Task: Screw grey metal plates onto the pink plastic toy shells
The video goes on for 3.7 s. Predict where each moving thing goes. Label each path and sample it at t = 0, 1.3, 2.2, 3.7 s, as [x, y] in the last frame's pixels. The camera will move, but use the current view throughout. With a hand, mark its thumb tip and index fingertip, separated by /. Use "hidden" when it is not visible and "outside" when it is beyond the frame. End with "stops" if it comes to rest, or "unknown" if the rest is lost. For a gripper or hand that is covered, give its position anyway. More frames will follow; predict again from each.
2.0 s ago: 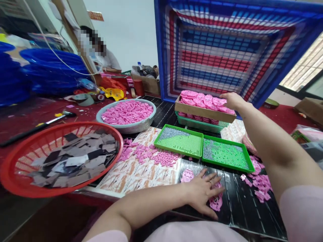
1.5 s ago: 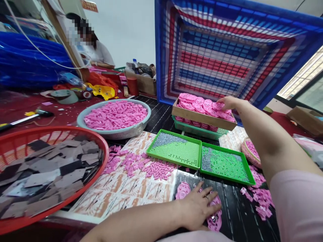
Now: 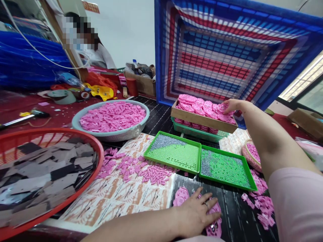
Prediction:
pink plastic toy shell: [213, 220] [215, 221] hidden [187, 206]
pink plastic toy shell: hidden hidden [215, 218] [205, 218]
pink plastic toy shell: [223, 109] [235, 211] [231, 214] [249, 217]
left hand: [212, 233]/[222, 214] outside/[220, 205] [222, 230]/[222, 196] outside/[240, 203]
right hand: [223, 114]/[220, 107] [233, 218]/[231, 195] [229, 218]/[227, 199] [249, 225]/[250, 209]

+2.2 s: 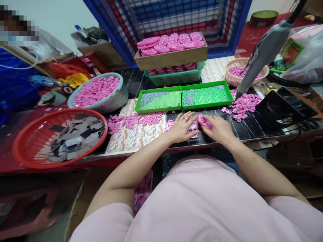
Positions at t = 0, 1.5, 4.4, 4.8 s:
pink plastic toy shell: [193, 128] [186, 130] stops
pink plastic toy shell: [204, 122] [222, 121] hidden hidden
left hand: [199, 132]/[199, 115] [216, 135]/[216, 116] [104, 123]/[105, 123] [150, 129]/[153, 129]
right hand: [204, 125]/[203, 116] [221, 125]/[224, 116] [163, 127]/[157, 123] [145, 125]/[152, 124]

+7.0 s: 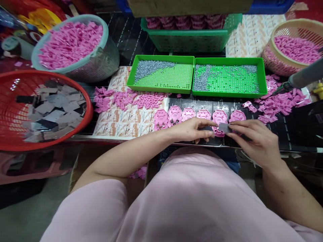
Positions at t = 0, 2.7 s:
left hand: [216, 136]/[219, 129] [58, 105]/[51, 98]

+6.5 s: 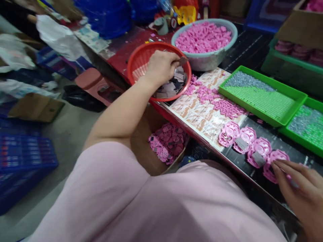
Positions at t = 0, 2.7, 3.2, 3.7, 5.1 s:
grey metal plate: [182, 61] [226, 141] stops
light green screw tray: [262, 95] [262, 95] [262, 95] [262, 95] [250, 103]
handful of small pink plastic pieces: hidden [201, 51] [203, 48] [206, 43] [201, 91]
left hand: [181, 68]/[182, 69] [195, 108]/[197, 99] [199, 110]/[200, 100] [199, 111]/[201, 100] [202, 115]/[208, 104]

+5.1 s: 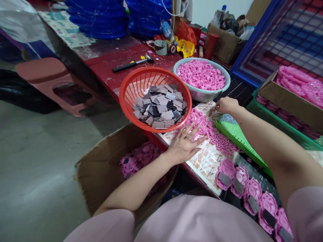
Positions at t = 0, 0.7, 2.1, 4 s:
light green screw tray: [240, 138] [236, 130] stops
left hand: [199, 148]/[206, 137] [201, 149]/[205, 134] [200, 148]/[204, 134] [251, 181]/[254, 179]
right hand: [215, 109]/[216, 106] [221, 114]/[219, 114] [193, 84]/[194, 78] unknown

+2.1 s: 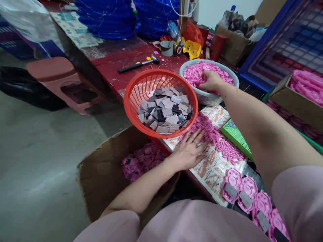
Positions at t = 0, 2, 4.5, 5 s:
left hand: [205, 156]/[210, 140] [262, 197]/[265, 194] [310, 197]/[298, 196] [301, 189]/[297, 198]

